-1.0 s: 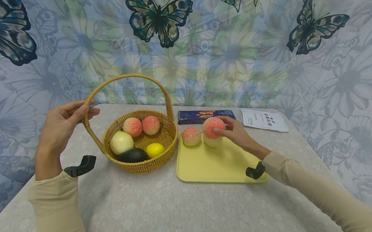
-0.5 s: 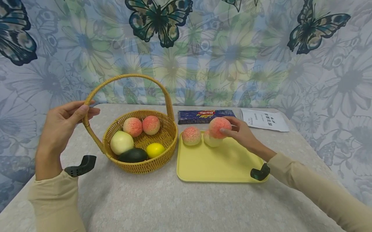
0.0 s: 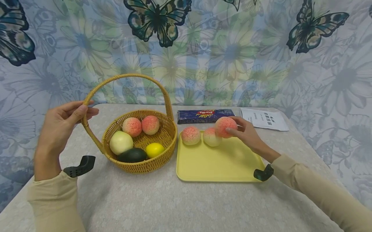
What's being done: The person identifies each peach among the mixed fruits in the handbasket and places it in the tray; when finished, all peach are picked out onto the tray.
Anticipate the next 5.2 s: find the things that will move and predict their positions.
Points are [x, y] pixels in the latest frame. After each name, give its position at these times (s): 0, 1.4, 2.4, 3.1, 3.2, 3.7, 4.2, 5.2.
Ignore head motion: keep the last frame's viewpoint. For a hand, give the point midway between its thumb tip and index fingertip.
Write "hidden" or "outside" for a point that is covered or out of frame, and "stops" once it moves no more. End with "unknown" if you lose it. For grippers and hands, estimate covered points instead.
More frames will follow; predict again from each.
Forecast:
pink peach: [226, 127] [237, 131] [238, 138] stops
right hand: [222, 123] [234, 126] [234, 133] [234, 134] [234, 134] [233, 125] [217, 118] [166, 116]

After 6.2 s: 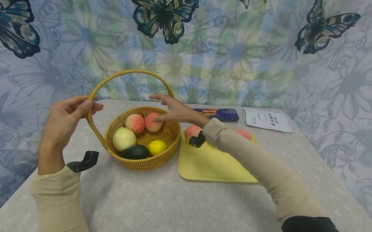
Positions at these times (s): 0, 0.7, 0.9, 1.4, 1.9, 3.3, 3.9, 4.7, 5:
pink peach: [153, 122] [153, 122] [153, 122] [153, 122] [153, 122] [152, 127] [151, 128] [145, 124] [145, 125]
right hand: [147, 107] [139, 106] [139, 105] [140, 104] [141, 108] [147, 124] [145, 125] [139, 122] [140, 122]

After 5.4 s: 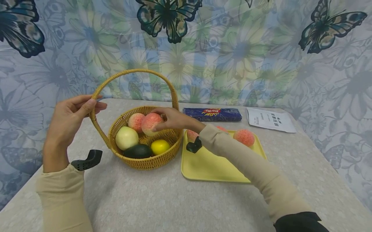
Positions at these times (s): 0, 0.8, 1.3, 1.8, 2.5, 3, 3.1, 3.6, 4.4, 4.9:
pink peach: [152, 124] [162, 126] [166, 127] [173, 127] [183, 132] [189, 135] [191, 136] [197, 142] [199, 153] [199, 156]
right hand: [146, 122] [156, 121] [162, 123] [169, 124] [179, 128] [185, 131] [187, 132] [192, 139] [194, 150] [194, 152]

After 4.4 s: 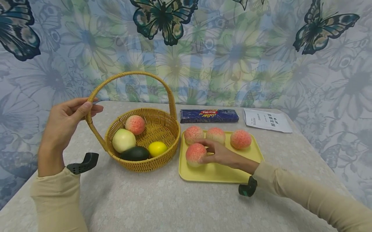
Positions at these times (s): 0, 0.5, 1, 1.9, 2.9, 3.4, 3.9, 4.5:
right hand: [191, 151] [191, 153] [189, 153] [189, 153] [164, 128] [146, 117] [139, 110] [136, 103]

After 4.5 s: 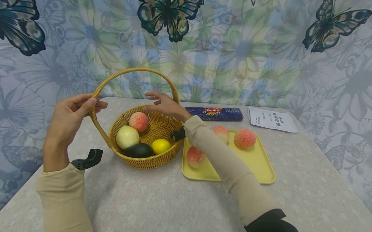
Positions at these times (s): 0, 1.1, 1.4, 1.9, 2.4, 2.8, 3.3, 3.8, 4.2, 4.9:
pink peach: [138, 122] [138, 122] [138, 121] [148, 126] [151, 131] [154, 134] [154, 130] stops
right hand: [140, 101] [136, 119] [137, 120] [146, 122] [144, 128] [146, 132] [146, 129] stops

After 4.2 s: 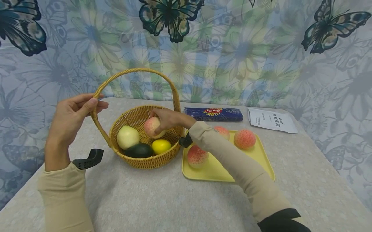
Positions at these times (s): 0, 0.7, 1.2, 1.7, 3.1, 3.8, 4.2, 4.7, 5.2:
pink peach: [154, 127] [153, 127] [153, 122] [154, 127] [172, 128] [180, 127] [187, 131] [198, 129] [203, 133]
right hand: [148, 126] [147, 126] [148, 121] [148, 124] [166, 124] [176, 124] [182, 128] [193, 126] [200, 130]

